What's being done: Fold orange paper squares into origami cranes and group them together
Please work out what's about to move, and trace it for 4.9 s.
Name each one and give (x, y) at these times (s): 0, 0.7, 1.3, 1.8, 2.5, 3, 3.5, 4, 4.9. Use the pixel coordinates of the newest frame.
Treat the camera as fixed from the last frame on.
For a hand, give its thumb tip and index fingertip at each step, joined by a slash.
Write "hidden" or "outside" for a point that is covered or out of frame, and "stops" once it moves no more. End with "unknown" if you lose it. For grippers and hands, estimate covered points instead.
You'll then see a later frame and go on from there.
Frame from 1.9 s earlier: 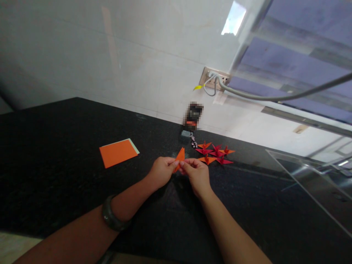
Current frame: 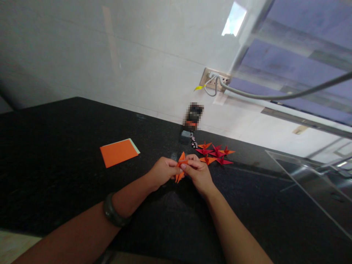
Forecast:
left hand: (184, 171)/(184, 174) (178, 158)/(182, 163) (185, 161)/(183, 170) (182, 159)/(181, 167) (185, 162)/(184, 166) (183, 163)/(181, 162) (182, 165)/(179, 160) (183, 159)/(182, 165) (182, 164)/(181, 165)
right hand: (182, 166)/(179, 164) (182, 171)/(176, 158) (182, 161)/(183, 161) (181, 161)/(182, 166) (182, 164)/(182, 163) (183, 161)/(182, 162) (182, 165)/(183, 161) (184, 167)/(184, 168) (182, 163)/(183, 168)

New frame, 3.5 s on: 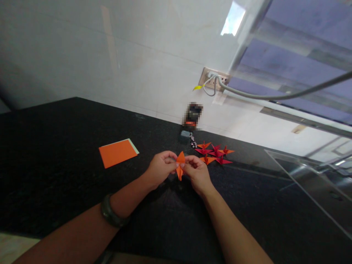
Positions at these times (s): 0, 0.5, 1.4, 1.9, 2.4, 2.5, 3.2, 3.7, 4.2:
left hand: (181, 165)/(178, 160) (182, 159)/(182, 165) (181, 164)/(181, 165) (182, 164)/(179, 166) (182, 160)/(183, 165) (182, 159)/(183, 165) (180, 162)/(179, 160) (181, 162)/(180, 164) (181, 163)/(181, 165)
right hand: (181, 165)/(183, 161) (184, 167)/(184, 168) (181, 163)/(182, 169) (181, 162)/(181, 167) (182, 161)/(182, 166) (184, 160)/(182, 165) (181, 162)/(183, 168) (181, 163)/(181, 167) (181, 163)/(181, 161)

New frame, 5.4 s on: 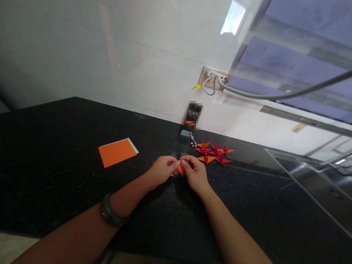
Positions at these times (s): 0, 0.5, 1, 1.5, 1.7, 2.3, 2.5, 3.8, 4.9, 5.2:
orange origami crane: (181, 169) (181, 171) (181, 172) (182, 171) (180, 166) (177, 163) (177, 163) (181, 167) (182, 163) (182, 164)
left hand: (181, 162)/(180, 168) (179, 163)/(179, 169) (180, 164)/(178, 172) (182, 164)/(182, 168) (180, 160)/(179, 163) (176, 156)/(178, 161) (176, 157)/(178, 161) (181, 161)/(180, 164) (185, 163)/(182, 163) (183, 159)/(181, 163)
right hand: (182, 161)/(180, 161) (180, 160)/(180, 164) (182, 161)/(187, 169) (182, 161)/(186, 169) (183, 159)/(182, 166) (180, 162)/(179, 163) (180, 163)/(178, 164) (184, 164)/(184, 169) (183, 159)/(183, 164) (183, 159)/(182, 165)

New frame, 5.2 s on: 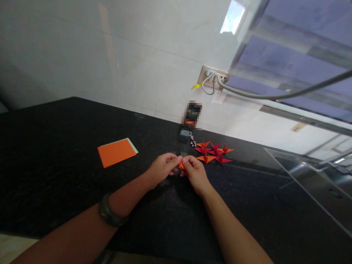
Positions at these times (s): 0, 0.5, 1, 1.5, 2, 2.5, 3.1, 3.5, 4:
left hand: (182, 158)/(180, 162) (181, 160)/(181, 162) (180, 168)/(179, 162) (179, 164)/(180, 160) (180, 164)/(181, 163) (178, 161)/(177, 163) (179, 163)/(181, 163) (177, 163)/(180, 165) (177, 161)/(176, 167)

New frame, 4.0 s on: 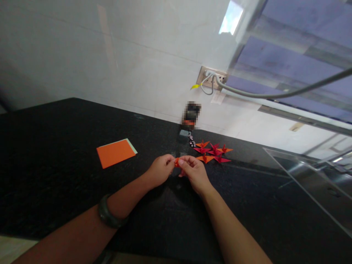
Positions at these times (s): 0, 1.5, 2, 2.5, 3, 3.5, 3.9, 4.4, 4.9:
right hand: (180, 161)/(179, 162) (187, 156)/(186, 159) (183, 161)/(181, 159) (182, 165)/(182, 163) (183, 164)/(184, 164) (184, 166)/(185, 166) (181, 162)/(184, 165) stops

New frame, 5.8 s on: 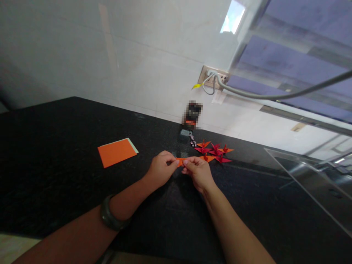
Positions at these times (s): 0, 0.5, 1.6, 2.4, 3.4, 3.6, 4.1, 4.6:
orange origami crane: (180, 162) (180, 162) (224, 161) (225, 164) (186, 166) (185, 166) (185, 161) (185, 159)
left hand: (178, 160)/(178, 166) (180, 160)/(178, 163) (176, 156)/(177, 160) (176, 156)/(177, 160) (184, 168)/(183, 171) (185, 165)/(182, 170) (181, 159)/(182, 164) (181, 160)/(183, 163)
right hand: (183, 161)/(185, 162) (184, 157)/(186, 163) (227, 160)/(228, 163) (229, 162)/(228, 165) (188, 160)/(192, 159) (187, 160)/(189, 168) (188, 158)/(187, 162) (189, 158)/(189, 161)

